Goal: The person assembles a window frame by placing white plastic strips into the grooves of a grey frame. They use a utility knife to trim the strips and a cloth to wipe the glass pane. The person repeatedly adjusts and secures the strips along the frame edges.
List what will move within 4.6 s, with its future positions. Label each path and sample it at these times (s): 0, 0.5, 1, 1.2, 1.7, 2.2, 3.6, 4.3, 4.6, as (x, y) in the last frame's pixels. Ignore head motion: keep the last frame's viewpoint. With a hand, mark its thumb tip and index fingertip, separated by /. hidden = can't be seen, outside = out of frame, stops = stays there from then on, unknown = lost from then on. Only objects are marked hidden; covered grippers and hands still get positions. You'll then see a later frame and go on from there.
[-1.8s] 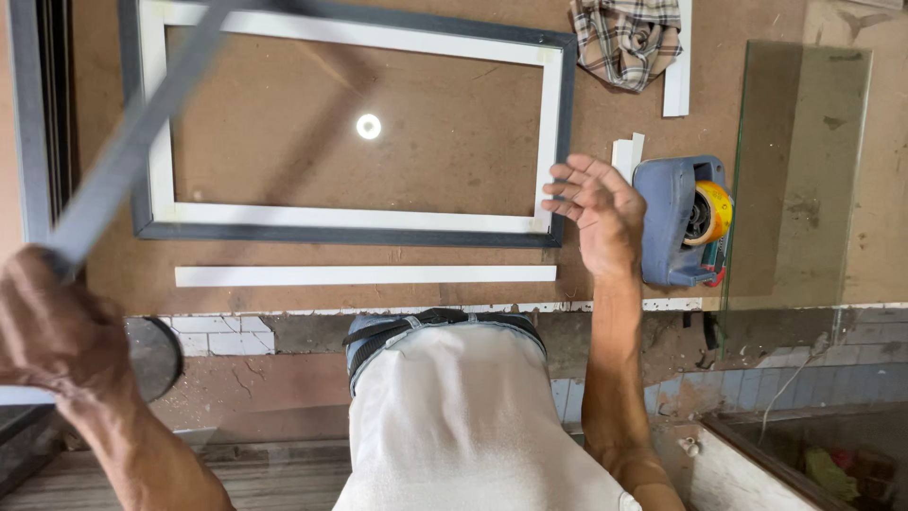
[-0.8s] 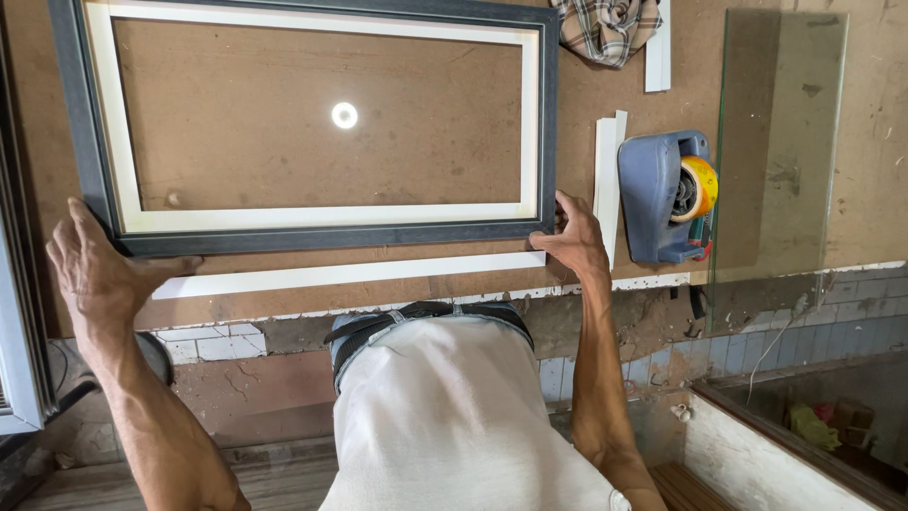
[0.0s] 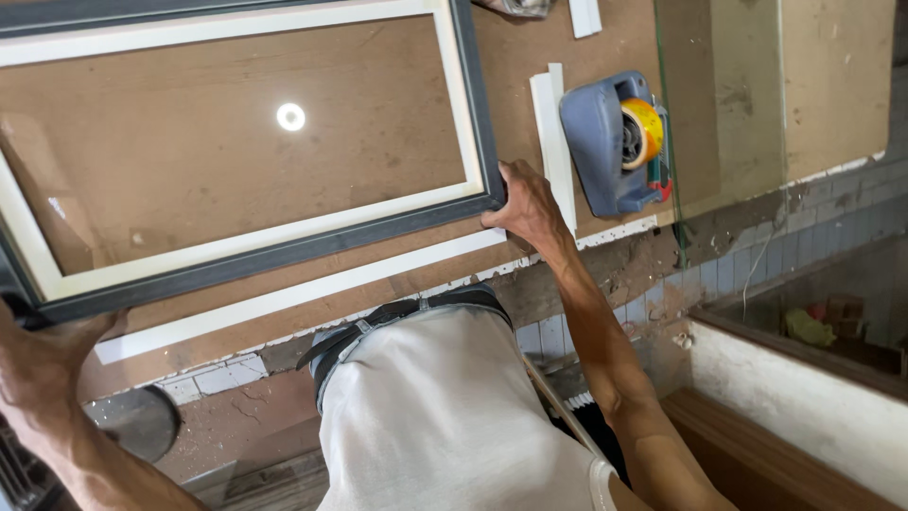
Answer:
grey rectangular frame: (241, 142) (250, 117) stops
clear glass pane: (724, 106) (724, 106) (724, 106) (724, 106) (824, 182) (817, 189) (823, 205) (856, 198) (852, 197)
left hand: (103, 322)/(28, 319) (139, 304)/(76, 306) (365, 220)/(346, 200) (395, 214)/(375, 202) (446, 218)/(442, 205) (470, 216)/(472, 206) (559, 247)/(566, 236) (660, 281)/(677, 267) (654, 281)/(672, 268)
right hand: (486, 214)/(494, 161) (676, 187)/(687, 165) (710, 234)/(708, 241) (704, 240)/(701, 246) (684, 247)/(683, 256) (676, 267)/(671, 274) (735, 272)/(746, 264) (737, 275)/(741, 267) (747, 278)/(748, 267)

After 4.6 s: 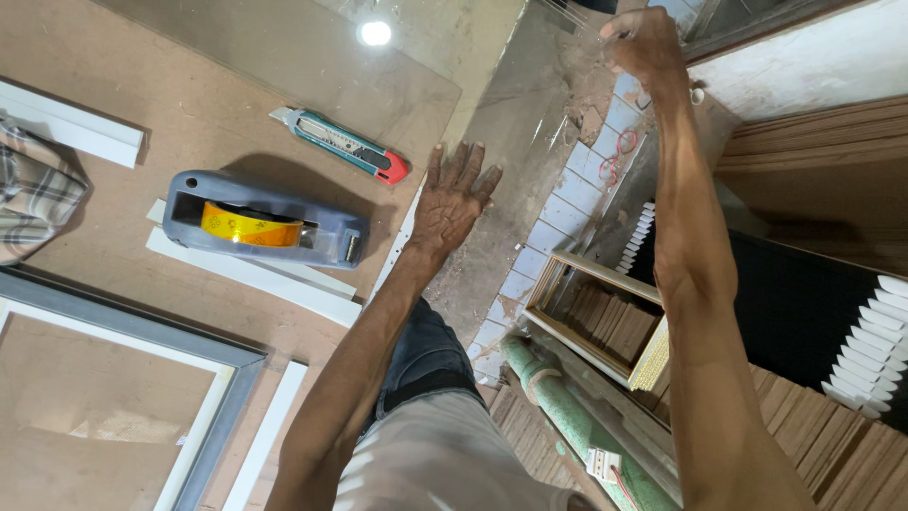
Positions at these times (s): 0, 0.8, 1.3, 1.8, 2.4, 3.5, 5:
clear glass pane: (447, 78) (431, 96) (377, 93) (305, 235) outside (73, 456) (62, 467)
left hand: (489, 203)/(496, 166) (497, 230)/(499, 195) (441, 259)/(439, 228) outside outside outside outside
right hand: (613, 50)/(607, 30) (563, 151)/(564, 137) (567, 121)/(575, 110) (700, 175)/(715, 171) (77, 363)/(35, 301) (96, 337)/(53, 309) (197, 368)/(152, 327)

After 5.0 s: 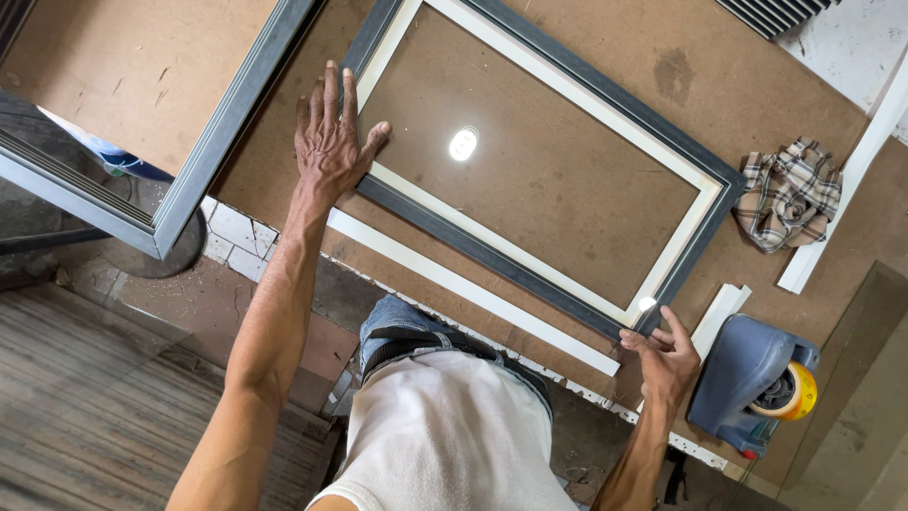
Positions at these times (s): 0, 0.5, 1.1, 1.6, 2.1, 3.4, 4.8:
grey rectangular frame: (525, 156) (524, 153) (515, 159) (524, 160) (525, 156) (548, 150) (548, 150)
clear glass pane: (525, 156) (524, 153) (515, 159) (524, 160) (525, 156) (548, 150) (548, 150)
plaid cloth: (787, 196) (787, 196) (787, 196) (787, 196) (787, 196) hidden (399, 120)
left hand: (388, 129)/(348, 77) (351, 140)/(303, 111) (318, 141)/(307, 110) (287, 114)/(269, 91) (319, 156)/(305, 136) (302, 134)/(307, 119) (355, 85)/(378, 88)
right hand: (627, 332)/(663, 312) (629, 335)/(656, 314) (642, 342)/(655, 319) (672, 352)/(702, 355) (615, 348)/(667, 325) unknown

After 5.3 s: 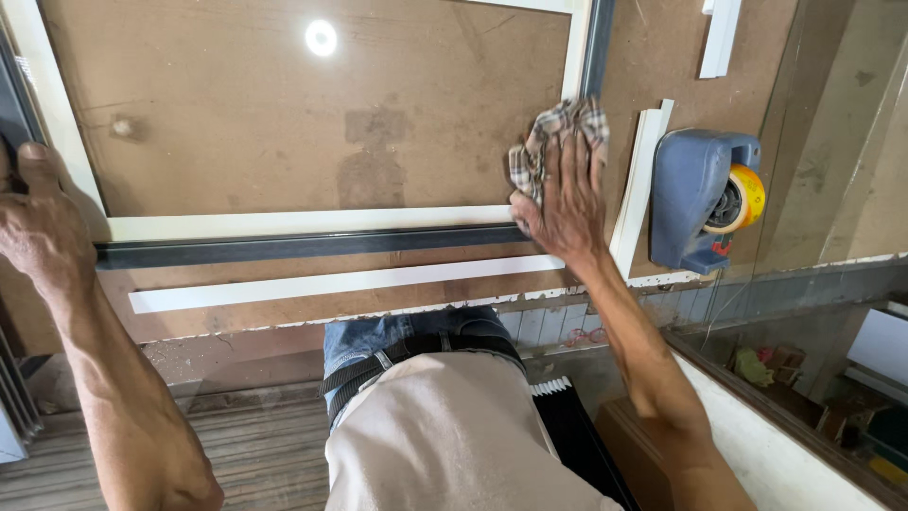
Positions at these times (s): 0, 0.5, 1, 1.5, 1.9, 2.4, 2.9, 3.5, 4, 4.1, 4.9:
plaid cloth: (558, 149) (145, 96) (460, 206) (527, 160) (580, 124) (646, 78) stops
long white plastic strip: (348, 282) (348, 282) (348, 282) (348, 282) (383, 296) (370, 298) outside (545, 8) stops
long white plastic strip: hidden hidden hidden hidden hidden (379, 283) (379, 283) (379, 283) (371, 279) (370, 283) (330, 247)
left hand: (34, 161)/(50, 162) (27, 191)/(5, 169) (37, 209)/(45, 179) (304, 294)/(290, 279) (375, 313)/(365, 293) (339, 313)/(332, 299) (173, 26)/outside (242, 117)/(219, 84) (368, 294)/(357, 275) (366, 295)/(357, 279) (272, 258)/(249, 247)
right hand: (515, 191)/(551, 133) (181, 156)/(146, 52) (459, 238)/(445, 222) (628, 209)/(634, 204) (563, 283)/(570, 263) (607, 242)/(607, 234) (547, 16)/(550, 7) (595, 139)/(606, 132) (551, 269)/(561, 246) (552, 269)/(562, 248) (550, 211)/(552, 201)

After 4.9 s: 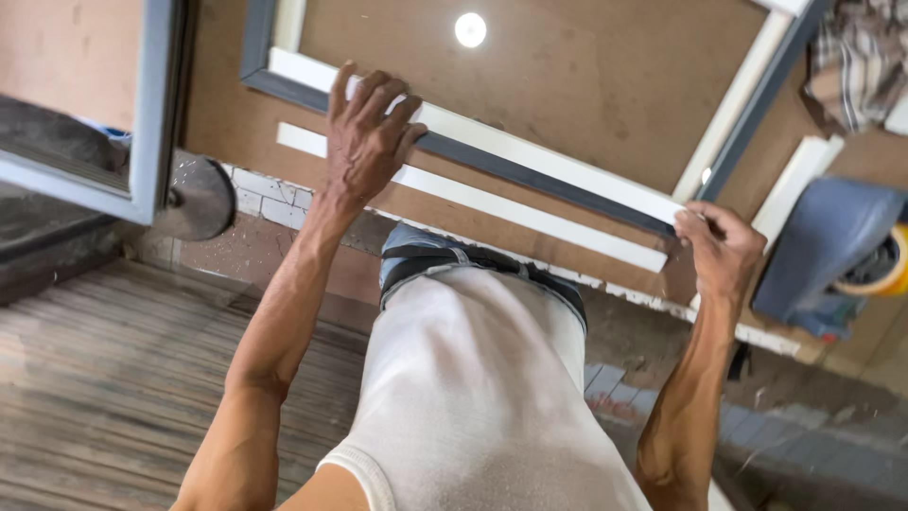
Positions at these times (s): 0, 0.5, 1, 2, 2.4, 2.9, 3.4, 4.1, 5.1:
long white plastic strip: (475, 139) (476, 132) (457, 123) stops
short white plastic strip: (780, 199) (780, 199) (794, 228) (742, 112) (733, 119) stops
short white plastic strip: hidden hidden hidden (787, 219) (787, 219) (787, 219) (806, 222) (668, 130) (634, 121)
narrow short white plastic strip: hidden hidden hidden hidden hidden hidden hidden (640, 155) (636, 186)
left hand: (426, 123)/(417, 100) (342, 90)/(311, 67) (358, 96)/(320, 67) (513, 136)/(518, 115) (514, 140)/(519, 122) (545, 136)/(549, 124) (551, 145)/(555, 134) (640, 184)/(646, 160) (604, 153)/(616, 149)
right hand: (684, 210)/(688, 203) (666, 212)/(682, 206) (733, 274)/(774, 280) (721, 161)/(733, 155) (706, 159)/(723, 156) (741, 255)/(769, 261) (753, 257)/(775, 264) (646, 194)/(628, 202) (631, 224)/(638, 209)

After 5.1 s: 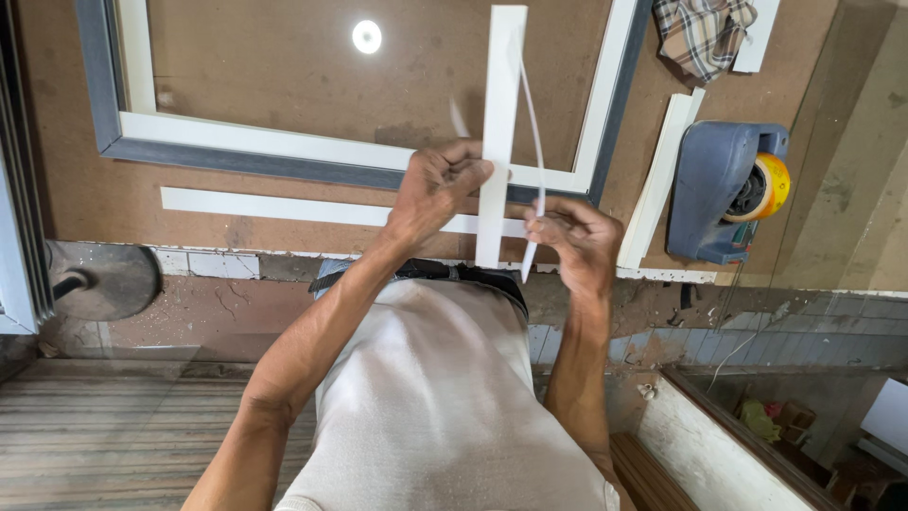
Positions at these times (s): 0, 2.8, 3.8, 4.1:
narrow short white plastic strip: (539, 170) (614, 150) stops
left hand: (489, 166)/(500, 156) (228, 129)/(208, 131) (537, 127)/(536, 109) (558, 142)/(563, 125)
right hand: (538, 220)/(541, 203) (747, 232)/(741, 219) (717, 254)/(736, 236) (766, 272)/(760, 251)

